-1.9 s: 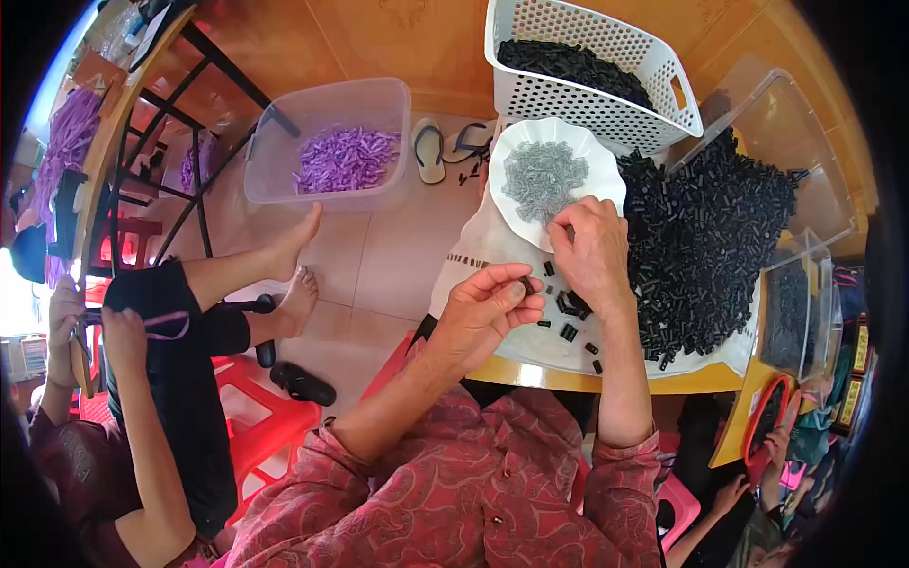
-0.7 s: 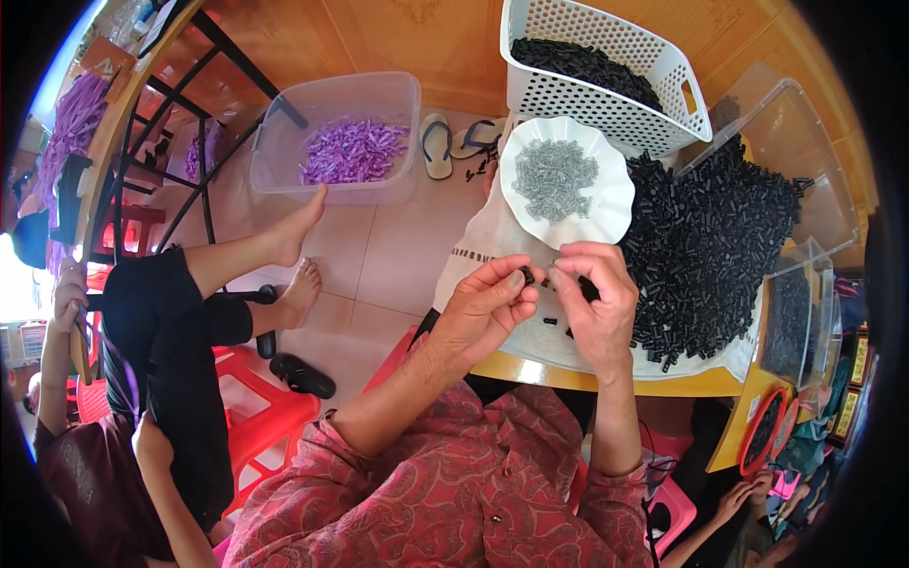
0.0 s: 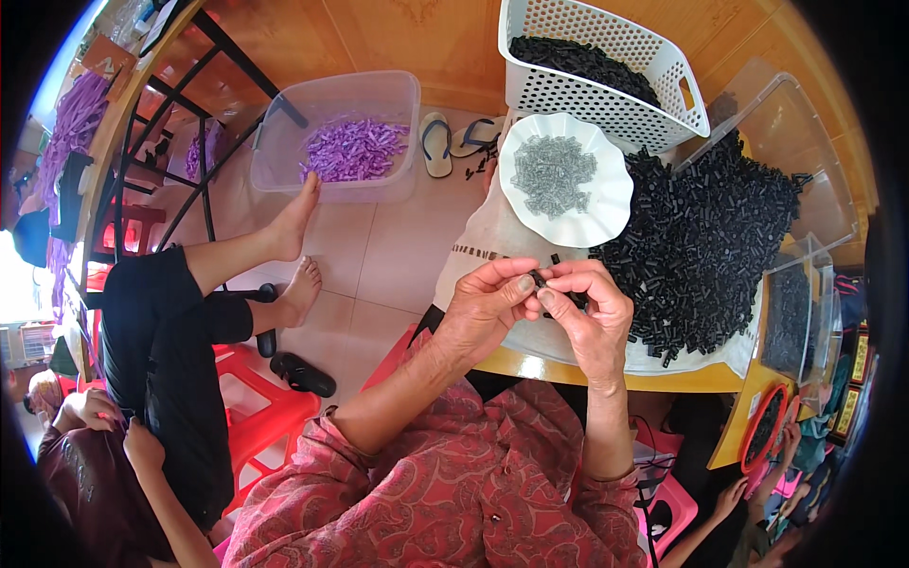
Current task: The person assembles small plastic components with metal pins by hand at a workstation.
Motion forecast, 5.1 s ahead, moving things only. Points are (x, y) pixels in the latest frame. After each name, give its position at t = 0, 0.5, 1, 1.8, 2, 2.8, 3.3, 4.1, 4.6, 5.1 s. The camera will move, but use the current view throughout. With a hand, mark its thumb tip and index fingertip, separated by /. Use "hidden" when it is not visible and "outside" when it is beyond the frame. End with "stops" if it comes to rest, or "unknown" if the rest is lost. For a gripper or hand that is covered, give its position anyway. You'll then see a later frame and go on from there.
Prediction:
black plastic housing: (537, 280) (520, 265) (527, 271) (539, 282) (541, 285) (546, 292) (547, 293) (547, 295) (548, 300) (550, 302)
left hand: (522, 281)/(534, 261) (506, 264)/(518, 251) (511, 272)/(524, 255) (525, 287)/(537, 264) (528, 288)/(541, 265) (533, 296)/(545, 273) (534, 297)/(544, 273) (534, 299)/(543, 278) (536, 299)/(548, 279) (536, 300)/(551, 272)
right hand: (547, 293)/(552, 286) (581, 285)/(587, 277) (567, 323)/(571, 314) (564, 315)/(572, 306) (563, 318)/(570, 305) (558, 320)/(566, 310) (555, 316)/(564, 308) (550, 312)/(563, 306) (551, 313)/(566, 306) (548, 316)/(569, 285)

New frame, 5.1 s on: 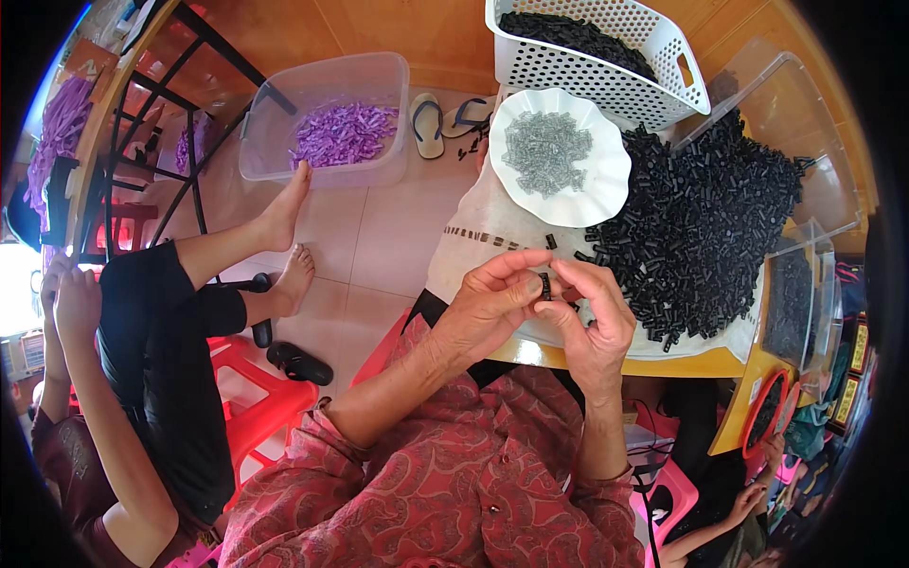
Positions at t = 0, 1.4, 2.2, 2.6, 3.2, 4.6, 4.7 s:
left hand: (531, 283)/(547, 254) (551, 314)/(564, 260) (585, 122)/(584, 112) (604, 54)/(593, 49) (532, 250)/(549, 238) (541, 277)/(560, 273) (542, 278)/(560, 272)
right hand: (544, 300)/(566, 267) (550, 303)/(572, 281) (573, 309)/(581, 297) (549, 328)/(553, 321) (534, 329)/(535, 325) (568, 299)/(576, 287) (568, 299)/(576, 287)

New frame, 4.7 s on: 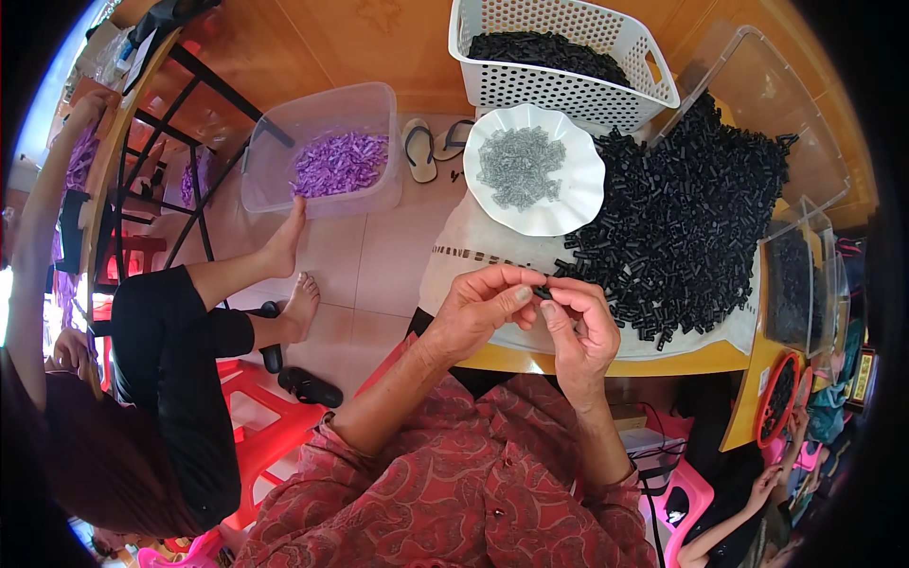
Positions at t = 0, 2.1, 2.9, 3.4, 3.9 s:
black plastic housing: (541, 291) (518, 274) (520, 273) (515, 269) (524, 273)
left hand: (522, 288)/(539, 281) (507, 274)/(520, 261) stops
right hand: (549, 306)/(555, 294) (580, 230)/(565, 209) (572, 237)/(572, 230) (578, 238)/(581, 234) (549, 269)/(549, 268)

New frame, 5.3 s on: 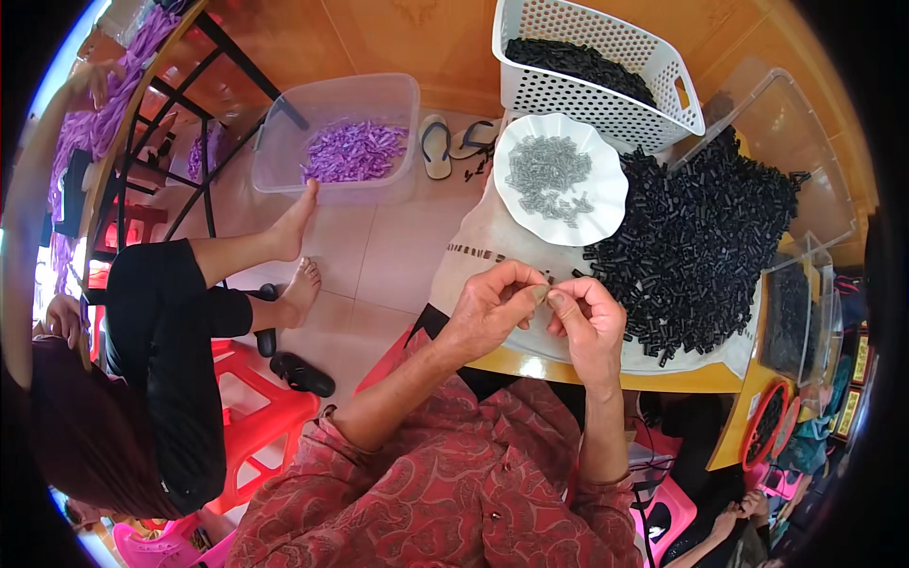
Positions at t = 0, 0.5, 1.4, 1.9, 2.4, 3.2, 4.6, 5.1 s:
left hand: (540, 292)/(543, 289) (533, 288)/(541, 291) (537, 301)/(541, 298) (533, 290)/(547, 281) (531, 288)/(549, 266) (537, 295)/(550, 271) (539, 294)/(548, 282) (542, 295)/(554, 287)

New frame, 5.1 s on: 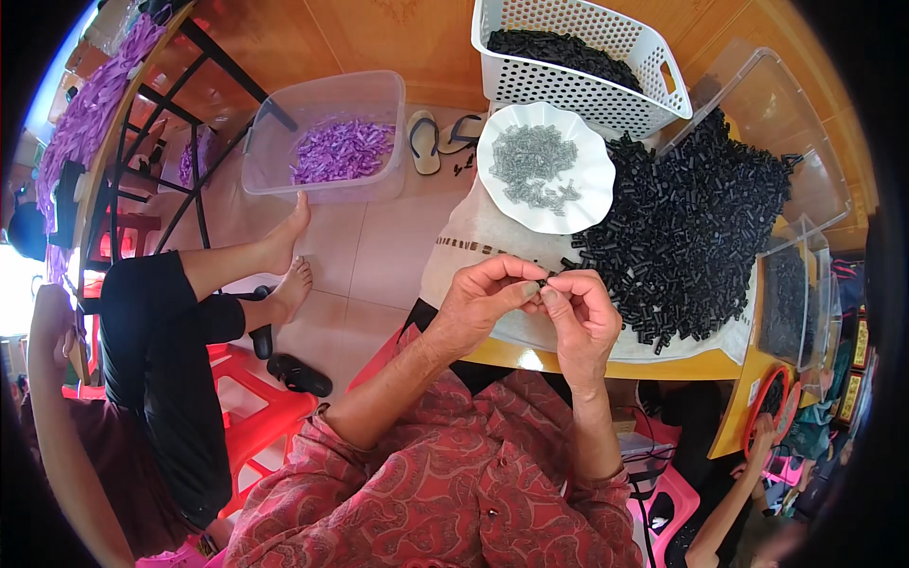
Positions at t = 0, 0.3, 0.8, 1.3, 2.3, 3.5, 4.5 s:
right hand: (548, 291)/(554, 287) (546, 294)/(552, 289) (554, 298)/(556, 295) (550, 294)/(552, 292) (544, 300)/(548, 298) (385, 396)/(385, 374) (478, 391)/(484, 381)

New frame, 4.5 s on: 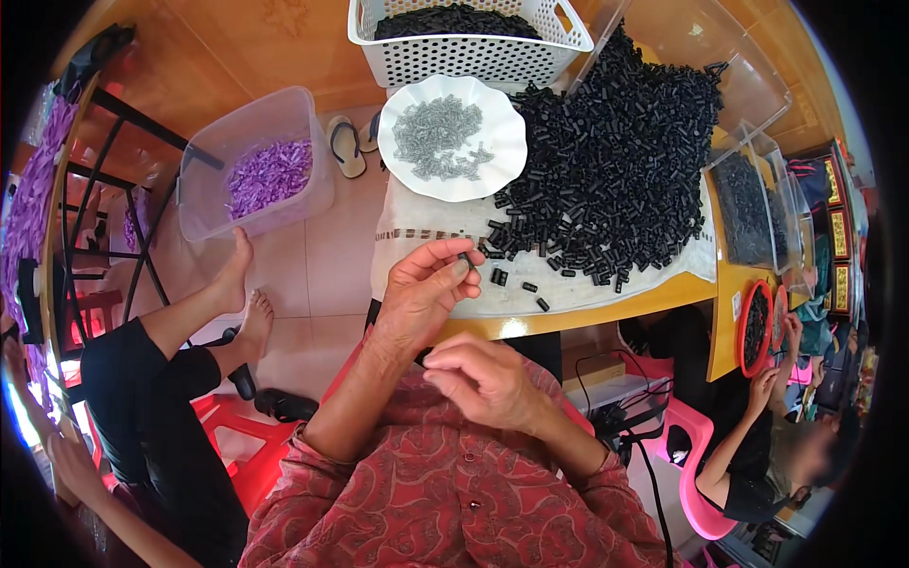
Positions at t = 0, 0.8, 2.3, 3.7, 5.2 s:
right hand: (435, 376)/(438, 365) (554, 265)/(554, 252) (569, 261)/(569, 249) (561, 242)/(562, 232) (510, 274)/(507, 262)

